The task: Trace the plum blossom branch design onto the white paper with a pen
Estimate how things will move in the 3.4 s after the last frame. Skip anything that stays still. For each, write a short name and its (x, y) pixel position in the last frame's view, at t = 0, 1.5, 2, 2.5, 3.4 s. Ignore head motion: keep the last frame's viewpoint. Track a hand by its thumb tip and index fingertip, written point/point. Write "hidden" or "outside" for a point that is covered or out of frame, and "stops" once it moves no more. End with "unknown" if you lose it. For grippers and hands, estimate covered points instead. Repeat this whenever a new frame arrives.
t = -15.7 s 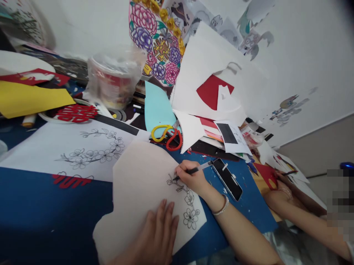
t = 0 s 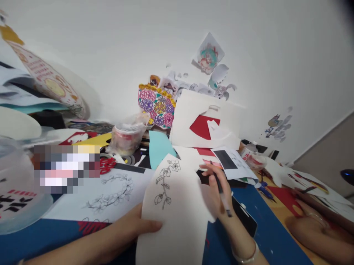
white cut paper with blossom drawing: (176, 217) (183, 241) (183, 244) (183, 243) (182, 240)
black pen with clear barrel: (222, 194) (186, 223) (182, 220) (185, 222) (183, 219)
left hand: (163, 227)/(172, 208) (165, 232)/(176, 221) (164, 234)/(176, 220) (164, 232)/(175, 221) (166, 228)/(178, 218)
right hand: (209, 177)/(201, 169) (175, 213)/(182, 231) (174, 211)/(180, 229) (175, 211)/(180, 227) (177, 207)/(176, 221)

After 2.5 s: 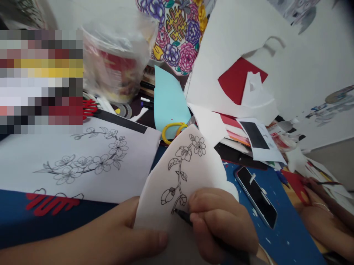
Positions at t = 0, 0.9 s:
left hand: (171, 242)/(186, 212) (176, 242)/(193, 213)
right hand: (194, 210)/(201, 241) (199, 205)/(195, 229)

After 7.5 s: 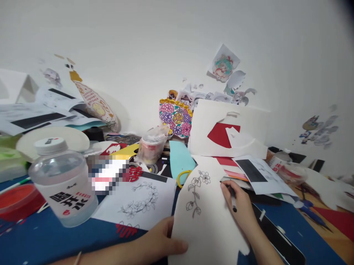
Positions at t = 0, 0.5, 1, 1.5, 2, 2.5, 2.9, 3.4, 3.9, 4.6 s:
white cut paper with blossom drawing: (207, 219) (209, 244) outside (194, 255) stops
black pen with clear barrel: (233, 197) (295, 229) (284, 264) (229, 221) (232, 224) (234, 230) (236, 235) (234, 235) stops
left hand: (189, 251)/(197, 228) (186, 214)/(195, 198) (200, 209)/(203, 205) (188, 206)/(200, 205) (196, 213)/(200, 206) stops
right hand: (223, 183)/(221, 186) (278, 211)/(275, 207) (261, 238)/(244, 233) (216, 226)/(213, 224) (219, 227)/(217, 228) (216, 229)/(220, 236) (216, 229)/(231, 245) (214, 230)/(225, 245) (215, 228)/(228, 245) (215, 227)/(230, 244)

